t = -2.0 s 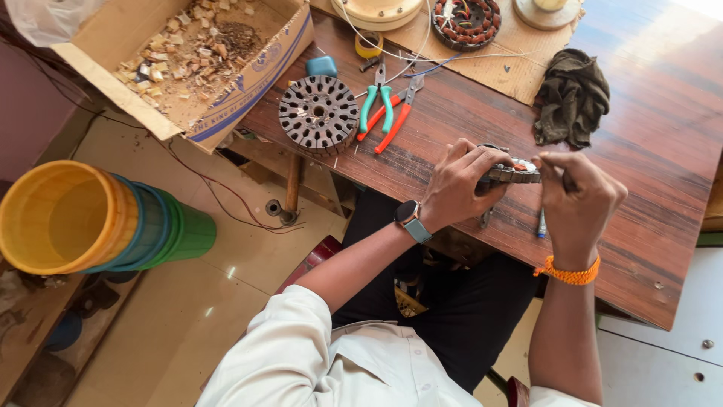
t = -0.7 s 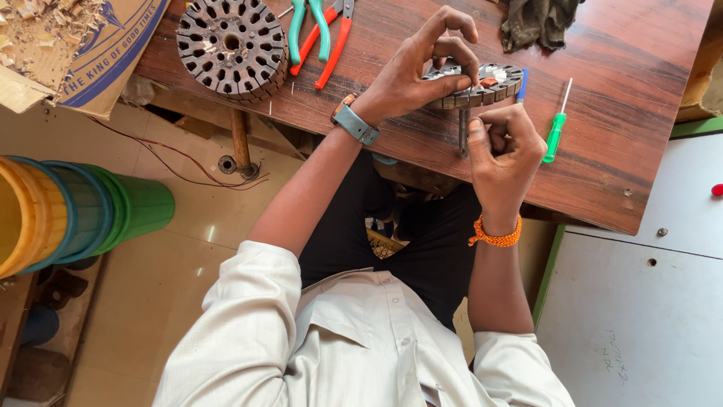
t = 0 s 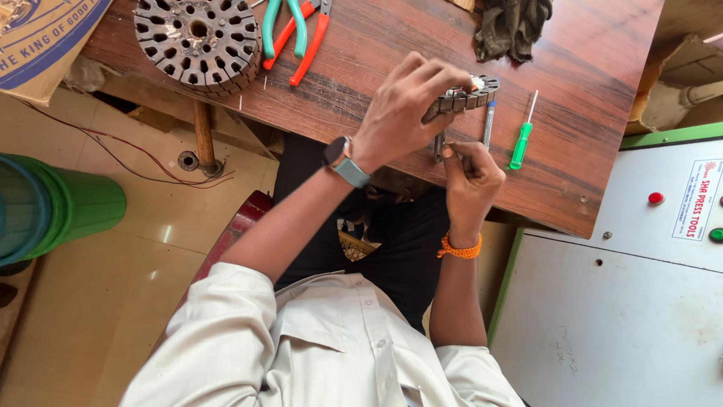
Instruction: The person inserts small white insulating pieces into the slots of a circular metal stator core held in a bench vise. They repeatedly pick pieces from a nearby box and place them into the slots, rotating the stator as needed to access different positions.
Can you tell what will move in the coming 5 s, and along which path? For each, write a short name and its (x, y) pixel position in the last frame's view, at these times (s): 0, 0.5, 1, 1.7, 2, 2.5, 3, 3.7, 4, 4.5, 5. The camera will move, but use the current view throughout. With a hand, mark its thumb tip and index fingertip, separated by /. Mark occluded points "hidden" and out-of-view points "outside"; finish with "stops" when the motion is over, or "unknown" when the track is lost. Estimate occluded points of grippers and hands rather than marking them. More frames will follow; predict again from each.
slotted metal stator core with shaft, white insulation and copper winding: (458, 97) (454, 95) (452, 96) (452, 100) (452, 101) (459, 106) (451, 106) (453, 108) (454, 109) (450, 112) (451, 115)
left hand: (456, 116)/(470, 79) (448, 110)/(460, 85) (446, 113)/(455, 88) (448, 94)/(456, 42) (455, 126)/(462, 74) (448, 117)/(466, 95) (455, 121)/(442, 49) (454, 99)/(466, 59) (453, 130)/(468, 90) (441, 124)/(457, 105) (444, 128)/(455, 106)
right hand: (446, 145)/(450, 149) (485, 102)/(489, 98) (481, 50)/(483, 49) (456, 121)/(461, 122) (447, 138)/(451, 145) (512, 125)/(520, 126) (487, 64)/(487, 61) (455, 133)/(459, 138) (463, 148)/(464, 152) (491, 115)/(496, 113) (493, 119)/(497, 119)

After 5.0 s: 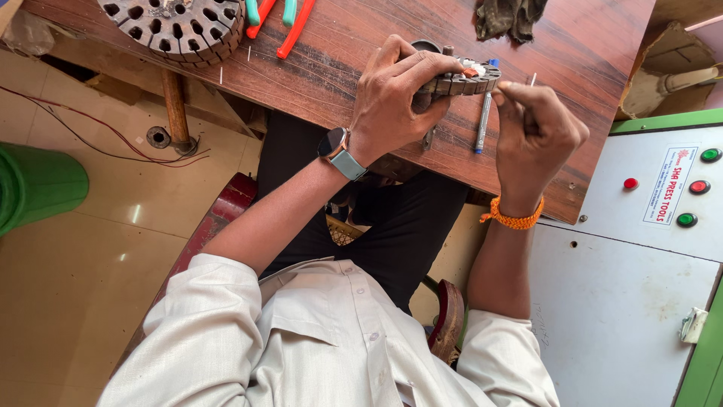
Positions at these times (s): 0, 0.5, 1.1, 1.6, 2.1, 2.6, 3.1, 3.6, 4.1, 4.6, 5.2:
left hand: (445, 95)/(461, 68) (461, 58)/outside (460, 65)/(470, 14) (460, 94)/(474, 62) (445, 99)/(453, 61) (462, 59)/outside (461, 63)/outside (460, 94)/(470, 38) (454, 96)/(469, 68) (449, 100)/(457, 67) (461, 57)/outside
right hand: (500, 86)/(504, 86) (479, 35)/(478, 31) (455, 106)/(458, 112) (471, 127)/(474, 125) (490, 75)/(496, 70) (483, 30)/(483, 30) (468, 82)/(473, 88) (450, 127)/(453, 139) (493, 108)/(497, 107) (491, 93)/(495, 96) (476, 36)/(480, 33)

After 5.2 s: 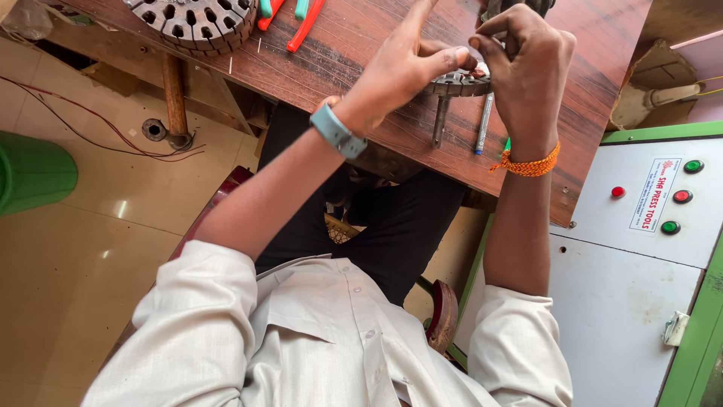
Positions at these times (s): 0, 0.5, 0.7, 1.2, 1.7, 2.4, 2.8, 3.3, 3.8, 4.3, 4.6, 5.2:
slotted metal stator core with shaft, white insulation and copper winding: (454, 79) (454, 76) (455, 77) (459, 79) (444, 80) (424, 72) (416, 76) (429, 76) (440, 79) (448, 83) (448, 83) (441, 87)
left hand: (466, 56)/outside (462, 68)/(481, 5) (458, 69)/(476, 26) (457, 94)/(476, 67) (439, 101)/(458, 71) (414, 92)/(435, 61) (405, 89)/(426, 58) (415, 114)/(422, 64) (419, 103)/(420, 68) (425, 105)/(428, 68) (426, 113)/(428, 69) (415, 114)/(428, 70)
right hand: (481, 36)/(484, 34) (460, 95)/(466, 102) (453, 107)/(455, 115) (458, 132)/(458, 135) (469, 140)/(450, 140) (425, 123)/(414, 128) (433, 122)/(425, 119) (514, 311)/(500, 309) (490, 285)/(493, 298) (518, 299)/(565, 307) (536, 318)/(552, 321) (469, 116)/(465, 102)

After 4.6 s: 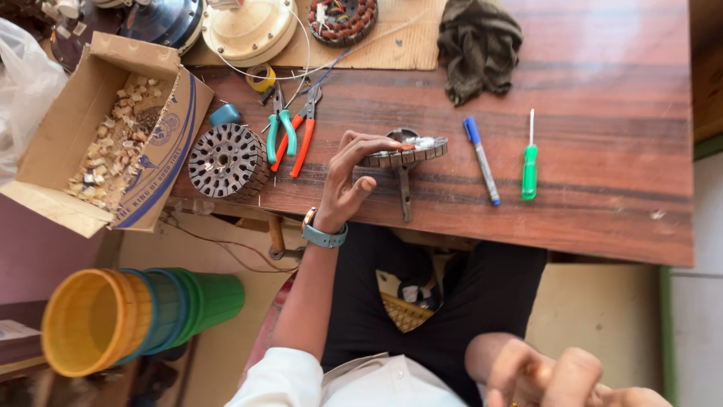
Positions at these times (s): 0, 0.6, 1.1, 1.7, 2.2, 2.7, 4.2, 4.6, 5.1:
slotted metal stator core with shaft, white insulation and copper winding: (402, 151) (403, 157) (410, 156) (417, 159) stops
left hand: (373, 186)/(393, 145) (376, 189)/(397, 145) (413, 176)/(403, 146) (423, 169)/(406, 151) (421, 172)/(408, 138) (406, 136)/(408, 102) (413, 148)/(420, 118) (426, 166)/(412, 143) (420, 166)/(410, 145)
right hand: outside (448, 171)/(440, 159) (401, 191)/(414, 184) (469, 187)/(455, 185) (436, 125)/(416, 109) (425, 148)/(433, 150) (431, 216)/(427, 210) (477, 204)/(474, 200) (435, 132)/(434, 137)

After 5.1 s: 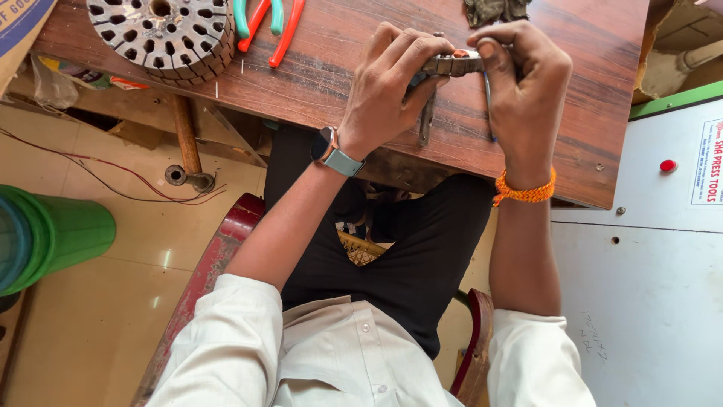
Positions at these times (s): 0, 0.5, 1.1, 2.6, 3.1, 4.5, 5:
left hand: (438, 79)/(449, 46) (447, 82)/(447, 36) (443, 43)/(450, 20) (442, 79)/(458, 45) (445, 76)/(456, 44) (455, 41)/outside (452, 41)/outside
right hand: (484, 37)/(476, 44) outside (443, 75)/(453, 77) (493, 46)/(494, 48) (504, 42)/(509, 39) (453, 42)/(461, 45) (453, 80)/(459, 85)

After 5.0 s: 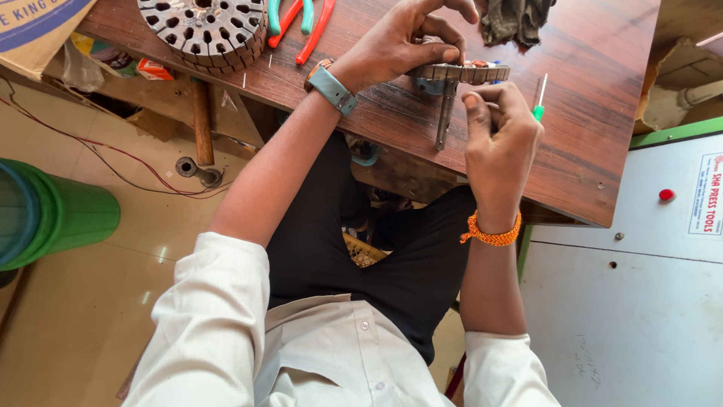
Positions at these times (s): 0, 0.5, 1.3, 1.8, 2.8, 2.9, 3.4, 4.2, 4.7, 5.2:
left hand: (469, 54)/(485, 11) (464, 85)/(479, 39) (463, 87)/(472, 55) (459, 62)/outside (471, 100)/(479, 55) (473, 96)/(480, 57) (465, 87)/(473, 56) (472, 53)/outside (468, 60)/(474, 40) (464, 90)/(473, 52)
right hand: (468, 90)/(473, 96) (450, 129)/(452, 128) (509, 50)/(506, 51) (479, 13)/(484, 12) (466, 121)/(469, 123) (478, 122)/(479, 121) (506, 68)/(509, 65) (477, 36)/(485, 35) (461, 108)/(466, 110) (452, 126)/(454, 126)

